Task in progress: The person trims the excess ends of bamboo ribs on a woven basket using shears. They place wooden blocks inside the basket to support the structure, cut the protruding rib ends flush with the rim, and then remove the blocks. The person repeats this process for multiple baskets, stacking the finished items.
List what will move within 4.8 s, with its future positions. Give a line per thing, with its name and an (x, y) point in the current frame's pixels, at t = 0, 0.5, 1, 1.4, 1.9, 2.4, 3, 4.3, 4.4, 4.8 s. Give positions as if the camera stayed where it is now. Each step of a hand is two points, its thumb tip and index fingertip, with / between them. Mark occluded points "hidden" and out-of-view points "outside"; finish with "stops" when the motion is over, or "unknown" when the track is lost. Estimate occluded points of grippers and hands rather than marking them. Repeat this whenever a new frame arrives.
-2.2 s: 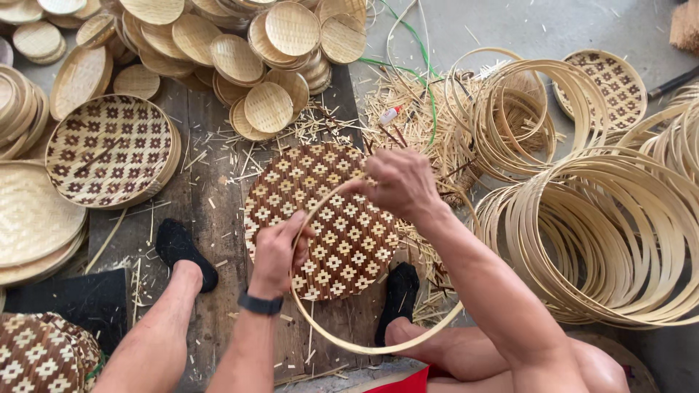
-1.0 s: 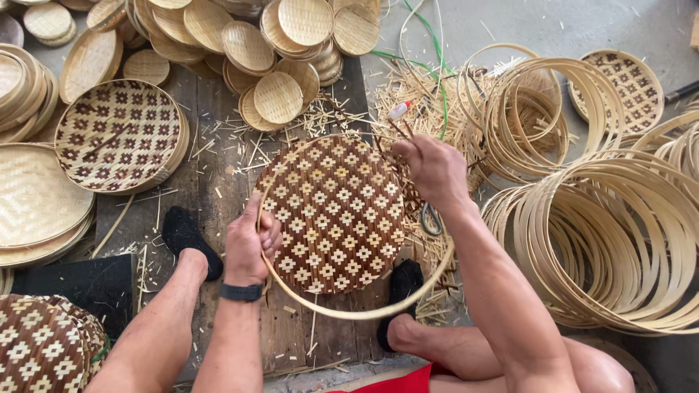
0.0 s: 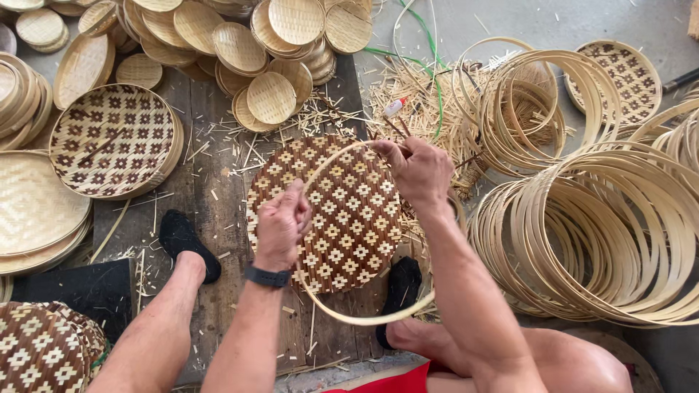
thin bamboo hoop: (377, 233) (332, 179) (318, 160) (324, 108) (291, 198) (307, 210) (302, 166) (318, 204) (320, 206) (320, 222)
left hand: (295, 186)/(306, 208) (222, 185)/(249, 193) (224, 198)/(251, 203) (262, 199)/(278, 209) (202, 212)/(219, 211) (213, 216)/(227, 222) (223, 222)/(246, 232) (228, 205)/(238, 224) (231, 208)/(241, 224) (220, 202)/(226, 219)
right hand: (381, 148)/(413, 166) (432, 147)/(412, 155) (413, 161)/(393, 164) (391, 166)/(379, 175) (352, 199)/(355, 179) (388, 180)/(384, 164) (396, 184)/(380, 194) (410, 175)/(393, 193) (408, 174)/(401, 199) (411, 176)/(420, 206)

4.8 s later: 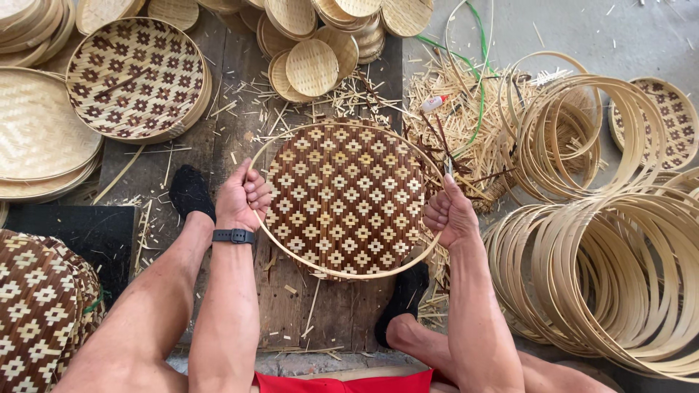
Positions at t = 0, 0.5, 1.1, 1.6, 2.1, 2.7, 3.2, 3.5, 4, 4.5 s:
thin bamboo hoop: (347, 200) (354, 226) (356, 169) (352, 181) (350, 183) (349, 181) (348, 173) (351, 155) (353, 147) (356, 144)
brown patterned woven bamboo mat: (344, 200) (344, 200) (344, 200) (344, 200) (344, 200) (344, 200) (344, 200) (342, 186) (344, 182) (347, 181)
left hand: (248, 157)/(251, 176) (278, 167)/(269, 188) (268, 171)/(280, 170) (285, 204)/(281, 195) (282, 204)/(277, 196) (284, 204)/(279, 199) (281, 203)/(276, 199) (337, 152)/(332, 141) (350, 142)/(349, 141) (354, 140)/(351, 147)
right hand: (450, 173)/(452, 206) (434, 172)/(443, 195) (429, 177)/(430, 170) (408, 200)/(412, 187) (405, 203)/(411, 200) (403, 198)/(411, 196) (398, 198)/(406, 192) (337, 264)/(329, 214) (314, 255)/(325, 216) (364, 161)/(364, 151)

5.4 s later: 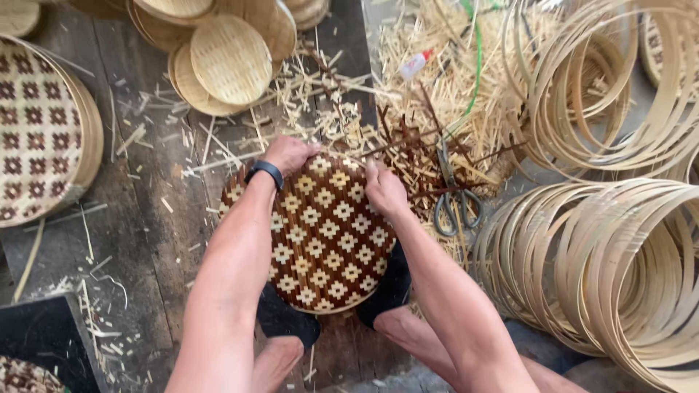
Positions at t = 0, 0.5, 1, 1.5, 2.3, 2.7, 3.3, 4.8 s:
thin bamboo hoop: (325, 233) (324, 239) (310, 240) (307, 261) (282, 234) (282, 234) (327, 226) hidden
brown patterned woven bamboo mat: (322, 231) (321, 237) (314, 239) (313, 256) (282, 234) (282, 234) (327, 229) (340, 268)
left hand: (321, 145)/(300, 163) (319, 147)/(309, 163) (257, 176)/(254, 176) (243, 193)/(251, 205) (210, 192)/(222, 204) (192, 186)/(207, 195) (199, 249)/(219, 226) (308, 255)/(299, 228)
right hand: (373, 162)/(369, 175) (385, 158)/(381, 164) (262, 163)/(306, 164) (255, 185)/(275, 173) (310, 153)/(314, 143) (431, 210)/(435, 205) (449, 210)/(437, 207) (377, 223)/(376, 204)

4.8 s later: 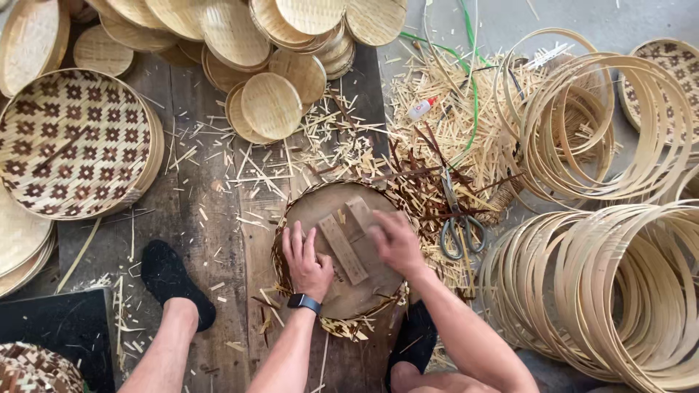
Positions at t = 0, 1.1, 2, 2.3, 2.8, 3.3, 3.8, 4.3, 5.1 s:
brown patterned woven bamboo mat: (344, 258) (336, 247) (331, 247) stops
round wooden mold with three blocks: (343, 250) (337, 243) (333, 243) (333, 243) (332, 247) (333, 245) (329, 249) (329, 252) (335, 252)
metal shears with gray handles: (457, 215) (415, 235) (400, 210) (414, 216) (406, 207) (412, 215) (411, 224) (411, 222) (404, 214)
left hand: (317, 254)/(311, 227) (371, 265)/(367, 220) (362, 275)/(373, 230) (354, 282)/(376, 242) (347, 291)/(374, 259) (345, 226)/(303, 223) (364, 212)/(300, 216) (377, 232)/(315, 211) (385, 249)/(329, 211)
right hand: (379, 227)/(378, 208) (416, 249)/(435, 246) (408, 218)/(424, 211) (417, 221)/(430, 217) (410, 218)/(425, 206) (411, 226)/(429, 213) (415, 229)/(428, 221) (415, 226)/(428, 217) (407, 230)/(427, 216)

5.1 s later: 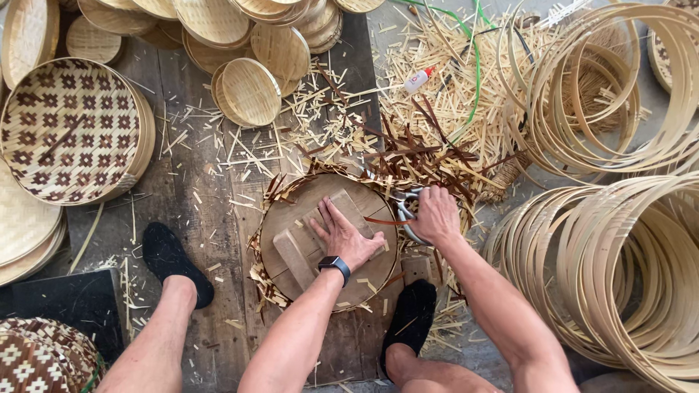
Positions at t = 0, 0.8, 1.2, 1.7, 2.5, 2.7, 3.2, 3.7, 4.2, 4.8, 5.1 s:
brown patterned woven bamboo mat: (324, 239) (323, 236) (322, 236) (324, 235) (325, 228) (328, 226) (327, 229) (338, 233) (337, 235) (338, 236) (332, 239)
metal shears with gray handles: (398, 201) (392, 194) (387, 190) (389, 191) (408, 200) (395, 187) (394, 193) (408, 207) (404, 196) (404, 198) (410, 205)
left hand: (381, 236)/(322, 200) (377, 256)/(336, 201) (373, 270)/(350, 206) (366, 272)/(360, 212) (339, 279)/(371, 238) (343, 277)/(373, 238) (363, 274)/(348, 259) (363, 286)/(351, 271) (362, 293)/(352, 273) (344, 297)/(340, 277) (331, 268)/(289, 242)
right hand: (408, 215)/(430, 201) (403, 206)/(417, 187) (408, 201)/(422, 187) (399, 198)/(422, 188) (413, 204)/(434, 200) (407, 193)/(416, 178) (411, 199)/(424, 186) (418, 223)/(438, 206) (417, 200)/(430, 189) (413, 203)/(432, 193) (418, 211)/(436, 202)

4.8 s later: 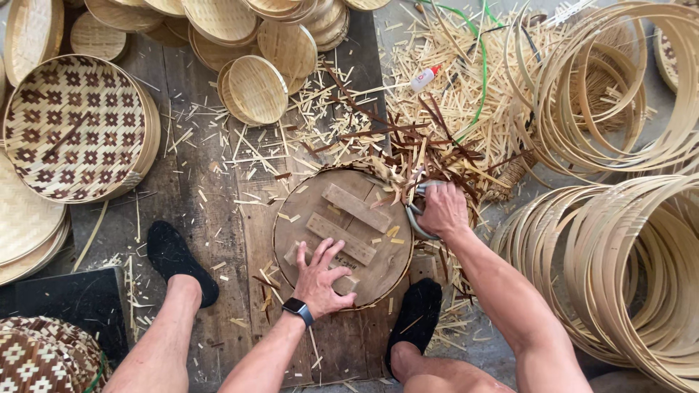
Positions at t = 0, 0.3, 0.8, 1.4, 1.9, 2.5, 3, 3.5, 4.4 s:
thin bamboo hoop: (343, 238) (336, 240) (335, 240) (334, 245) (334, 244) (334, 244) (334, 244) (333, 249) (338, 245)
brown patterned woven bamboo mat: (344, 237) (338, 239) (335, 240) (334, 245) (334, 244) (334, 244) (334, 244) (333, 249) (338, 245)
metal shears with gray handles: (410, 200) (416, 206) (424, 216) (405, 201) (437, 184) (470, 177) (446, 191) stops
clump of brown bamboo trimmings: (426, 158) (426, 158) (426, 158) (426, 158) (428, 169) (451, 117) (469, 104) stops
left hand: (349, 297)/(346, 277) (337, 268)/(296, 241) (316, 265)/(281, 229) (310, 265)/(285, 220) (309, 266)/(283, 220) (310, 264)/(285, 216) (320, 204)/(310, 189) (372, 186)/(362, 185) (286, 208)/(278, 206)
right hand: (418, 204)/(437, 195) (423, 213)/(442, 204) (420, 221)/(443, 205) (416, 215)/(431, 200) (432, 192)/(448, 205) (465, 184)/(479, 191) (441, 217)/(454, 205) (396, 223)/(398, 226) (397, 247)/(407, 240)

